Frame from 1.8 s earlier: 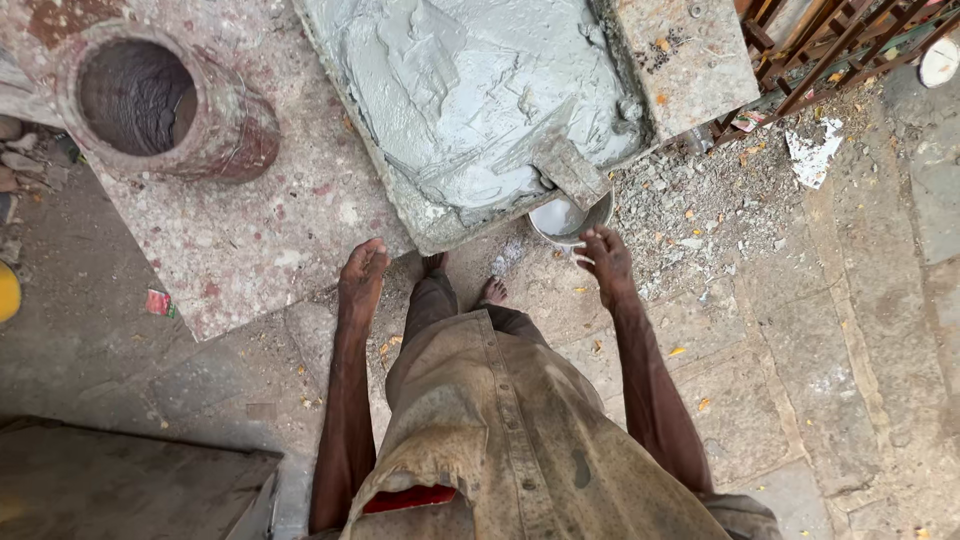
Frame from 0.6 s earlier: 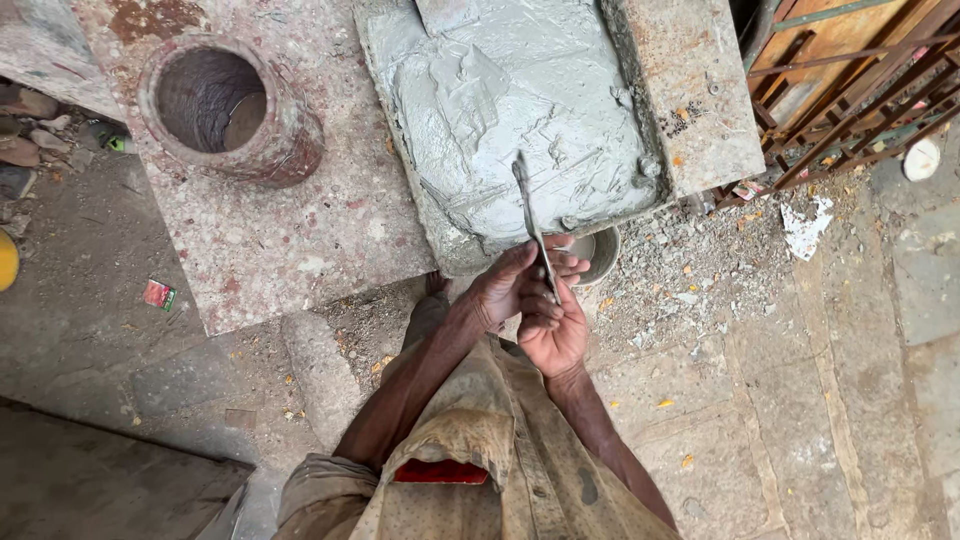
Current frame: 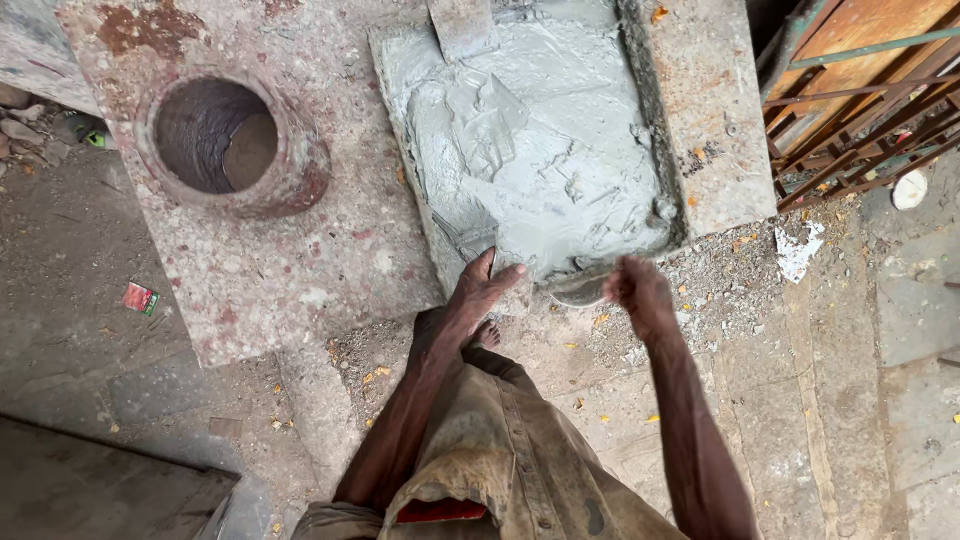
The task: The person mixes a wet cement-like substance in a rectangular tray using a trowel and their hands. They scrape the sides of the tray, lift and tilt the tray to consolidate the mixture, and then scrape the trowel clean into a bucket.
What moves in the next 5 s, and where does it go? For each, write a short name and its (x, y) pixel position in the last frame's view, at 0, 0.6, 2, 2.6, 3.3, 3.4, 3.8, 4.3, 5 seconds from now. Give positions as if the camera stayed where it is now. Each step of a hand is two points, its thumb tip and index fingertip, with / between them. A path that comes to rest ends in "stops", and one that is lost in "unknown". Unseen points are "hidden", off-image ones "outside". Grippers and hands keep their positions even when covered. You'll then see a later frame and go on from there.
wide T-shaped scraper: (492, 252) (481, 254) (529, 235) (496, 195) (484, 202) (480, 205) (476, 208) (502, 204) (503, 213)
small rectangular metal scraper: (462, 25) (458, 47) (597, 193) (623, 233) (600, 232) (590, 227) (563, 244) (510, 228) (536, 214)
left hand: (524, 269)/(516, 249) (481, 272)/(476, 265) (521, 276)/(508, 269) (490, 228)/(471, 210) (490, 229)/(478, 214) (481, 235)/(465, 218) (481, 243)/(451, 220) (493, 243)/(479, 235) (490, 251)/(486, 239)
right hand: (632, 256)/(615, 262) (434, 9)/outside (605, 202)/(606, 205) (630, 251)/(625, 272) (599, 256)/(605, 266) (596, 248)/(596, 257) (565, 260)/(570, 264) (520, 263)/(529, 225) (535, 243)/(543, 212)

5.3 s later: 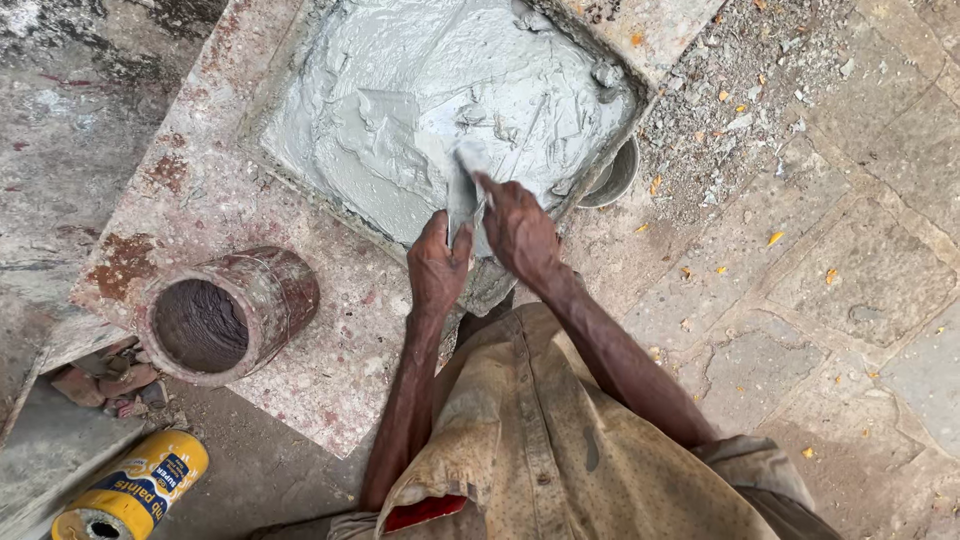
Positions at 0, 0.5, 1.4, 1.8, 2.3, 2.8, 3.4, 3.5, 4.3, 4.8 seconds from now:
wide T-shaped scraper: (458, 183) (462, 178) (460, 208) (499, 205) (454, 185) (448, 172) (467, 181) (468, 187) (470, 185) (456, 184)
small rectangular metal scraper: (473, 174) (488, 190) (529, 124) (517, 187) (597, 184) (546, 206) (509, 197) (491, 200) (489, 177) (532, 195)
left hand: (466, 228)/(456, 223) (476, 223)/(452, 205) (463, 259)/(445, 242) (506, 238)/(495, 225) (470, 219)/(436, 209) (452, 197)/(423, 187) (465, 219)/(459, 204) (472, 228)/(462, 209) (472, 228)/(467, 201) (463, 221)/(451, 198)
right hand: (492, 209)/(489, 179) (525, 205)/(493, 183) (546, 131)/(544, 142) (527, 192)/(524, 200) (596, 199)/(602, 205) (548, 223)/(557, 201) (523, 217)/(518, 193) (509, 219)/(496, 191) (496, 203)/(495, 174) (539, 208)/(529, 186)

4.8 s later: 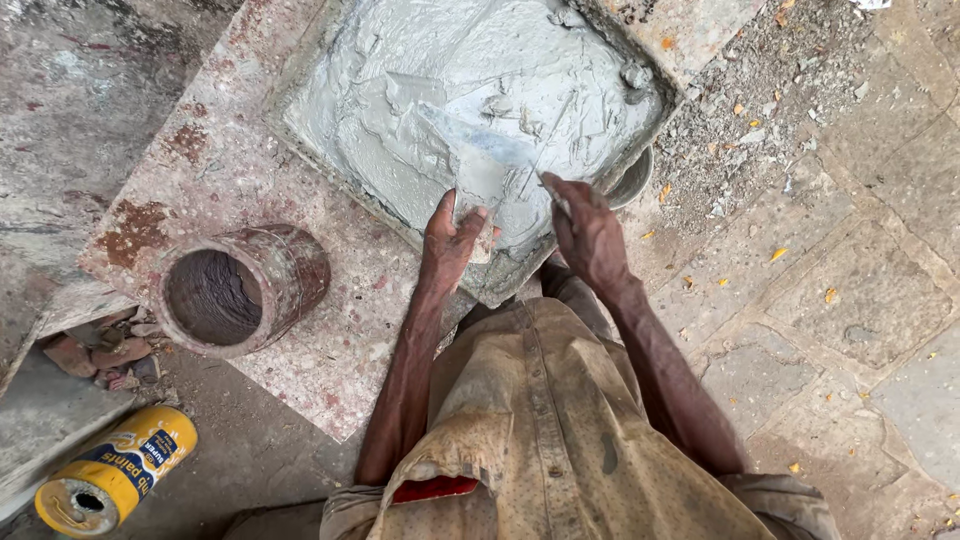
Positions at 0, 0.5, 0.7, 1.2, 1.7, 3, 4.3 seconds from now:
wide T-shaped scraper: (477, 174) (480, 164) (480, 168) (453, 171) (483, 185) (451, 165) (456, 146)
small rectangular metal scraper: (552, 191) (488, 197) (488, 180) (585, 151) (517, 219) (546, 200) (550, 154)
left hand: (482, 212)/(470, 188) (481, 216)/(471, 187) (486, 219)/(477, 196) (455, 220)/(434, 200) (491, 228)/(476, 203) (468, 218)/(428, 198) (454, 213)/(444, 202)
right hand: (559, 204)/(550, 181) (510, 215)/(489, 183) (502, 215)/(495, 184) (589, 153)/(590, 159) (533, 221)/(523, 226) (547, 220)/(550, 243) (552, 165)/(555, 175)

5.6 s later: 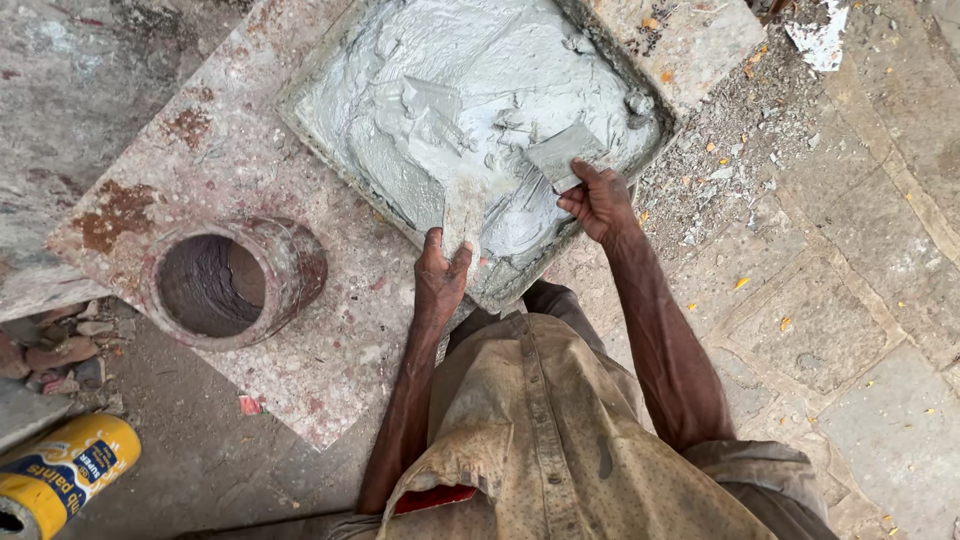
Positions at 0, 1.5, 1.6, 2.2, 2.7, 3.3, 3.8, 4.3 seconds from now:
wide T-shaped scraper: (462, 187) (593, 162) (641, 165) (847, 196) (855, 182) (897, 175) (943, 200) (949, 225)
small rectangular metal scraper: (566, 154) (637, 238) (668, 241) (836, 261) (873, 240) (896, 246) (951, 278) (950, 263)
left hand: (468, 243)/(443, 226) (594, 207)/(578, 195) (640, 212)/(621, 198) (831, 236)/(811, 225) (823, 201)/(815, 206) (854, 225)/(839, 177) (875, 239)/(873, 212) (876, 266)/(876, 245)
right hand: (573, 161)/(569, 172) (647, 255)/(642, 237) (669, 257)/(667, 238) (821, 264)/(853, 248) (860, 246)/(885, 229) (880, 262)/(900, 252) (923, 279)/outside (900, 291)/outside

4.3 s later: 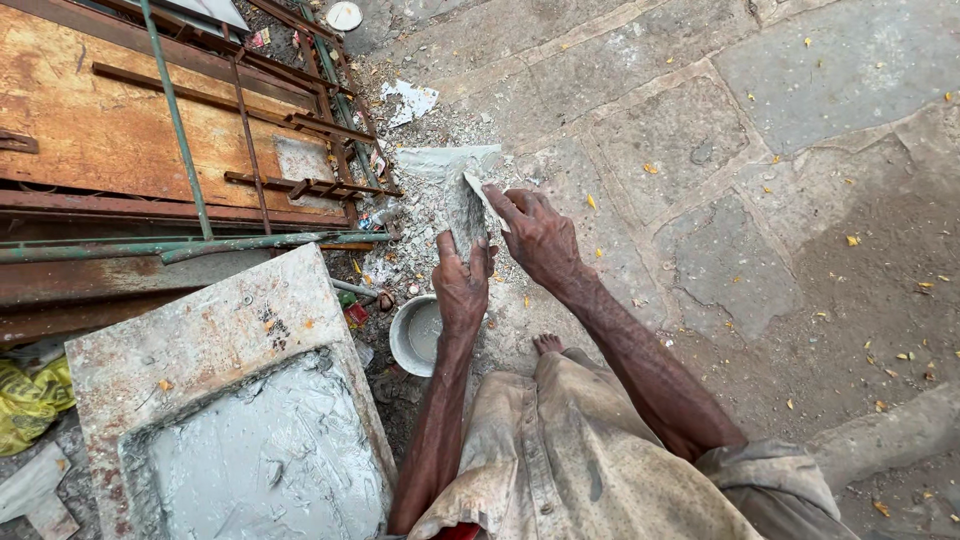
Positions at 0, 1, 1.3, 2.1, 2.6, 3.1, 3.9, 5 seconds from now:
wide T-shaped scraper: (459, 187) (445, 220) (447, 230) (449, 226) (434, 250) (428, 263) (443, 276) (398, 217)
small rectangular metal scraper: (485, 199) (494, 217) (466, 233) (470, 245) (442, 259) (428, 262) (415, 248) (504, 186)
left hand: (478, 242)/(465, 233) (468, 273)/(451, 262) (473, 279)/(454, 268) (481, 277)/(460, 265) (478, 295)/(449, 285) (477, 300)/(450, 293) (476, 300)/(453, 294) (418, 247)/(398, 245)
right hand: (508, 228)/(490, 187) (502, 223)/(494, 202) (486, 240)/(469, 221) (494, 240)/(461, 231) (469, 259)/(436, 247) (451, 264)/(424, 256) (432, 251)/(414, 245) (507, 193)/(511, 193)

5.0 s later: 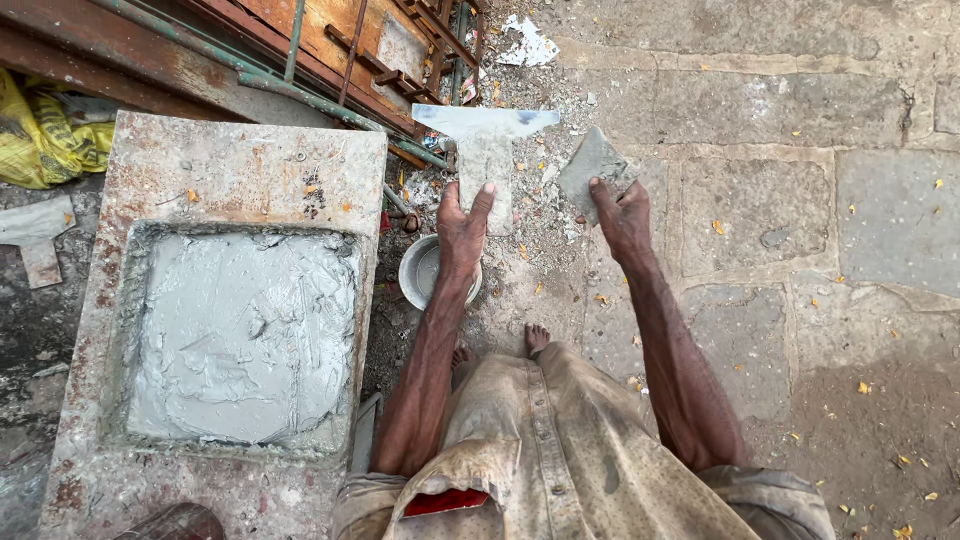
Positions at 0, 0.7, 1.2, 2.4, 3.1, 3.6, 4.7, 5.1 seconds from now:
wide T-shaped scraper: (485, 150) (504, 168) (473, 179) (494, 185) (490, 185) (480, 177) (496, 207) (492, 193)
small rectangular metal scraper: (594, 172) (533, 183) (533, 203) (534, 186) (559, 210) (530, 208) (565, 203) (515, 215)
left hand: (490, 188)/(468, 177) (508, 228)/(494, 215) (480, 236)/(467, 222) (492, 243)/(478, 227) (491, 247)/(479, 231) (487, 237)/(466, 226) (492, 263)/(482, 250) (488, 245)/(478, 230)
right hand: (595, 181)/(596, 183) (529, 205)/(535, 199) (531, 208)/(537, 217) (528, 207)/(535, 221) (553, 208)/(566, 219) (526, 228)/(541, 209) (568, 215)/(576, 193) (532, 232)/(523, 205)

